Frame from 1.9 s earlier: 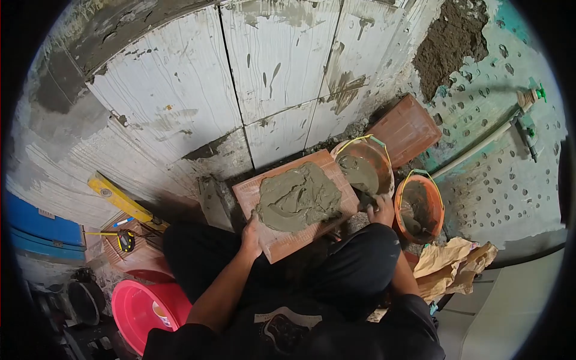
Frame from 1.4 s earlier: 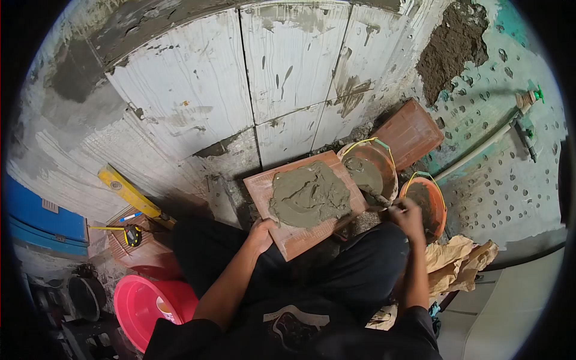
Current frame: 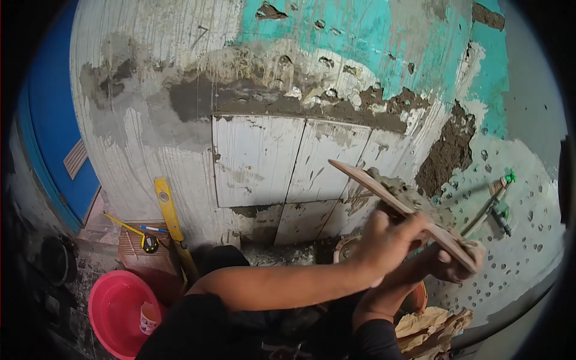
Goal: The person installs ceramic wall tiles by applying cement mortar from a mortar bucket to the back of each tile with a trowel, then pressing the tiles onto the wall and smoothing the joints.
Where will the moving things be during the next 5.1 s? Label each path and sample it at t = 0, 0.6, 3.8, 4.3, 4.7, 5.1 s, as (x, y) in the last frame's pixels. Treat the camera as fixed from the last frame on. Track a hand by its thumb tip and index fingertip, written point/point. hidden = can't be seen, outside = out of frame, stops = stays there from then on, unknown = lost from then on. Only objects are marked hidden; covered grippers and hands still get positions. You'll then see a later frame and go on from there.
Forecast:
white ceramic tile with terracotta back: (407, 214) (445, 140) hidden hidden hidden (359, 59)
left hand: (424, 215)/(421, 214) (420, 133)/(400, 98) unknown
right hand: (440, 258)/(465, 250) (503, 164)/(508, 185) unknown

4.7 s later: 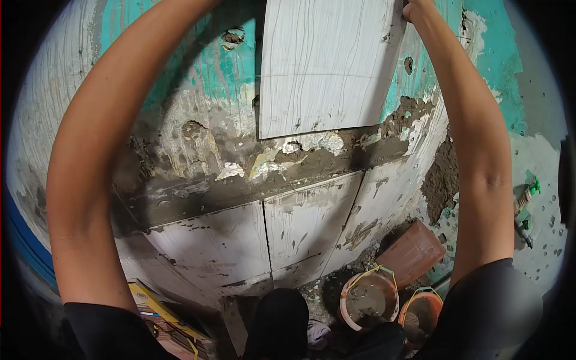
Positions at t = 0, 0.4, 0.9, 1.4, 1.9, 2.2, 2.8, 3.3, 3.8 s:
white ceramic tile with terracotta back: hidden (326, 74) (323, 93) (321, 101) (319, 103) (318, 106) (321, 109) (323, 113) (325, 102)

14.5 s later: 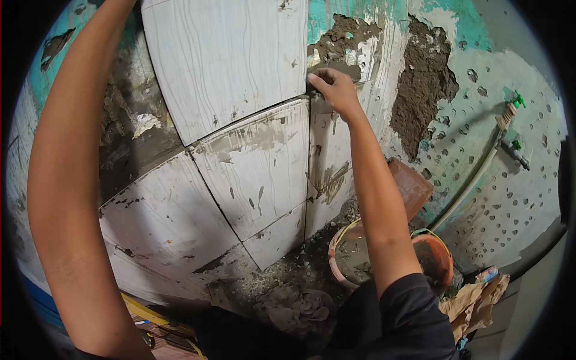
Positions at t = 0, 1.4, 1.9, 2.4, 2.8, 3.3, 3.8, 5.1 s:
white ceramic tile with terracotta back: hidden (235, 49) (233, 45) (230, 41) (231, 45) (235, 57) (236, 63) (230, 14)

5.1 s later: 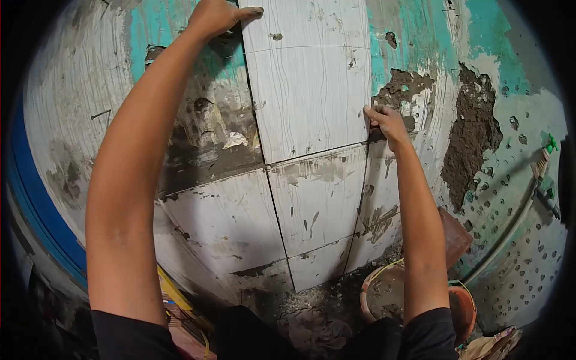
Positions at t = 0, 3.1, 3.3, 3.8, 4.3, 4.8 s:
white ceramic tile with terracotta back: (309, 67) hidden (309, 84) (304, 73) stops

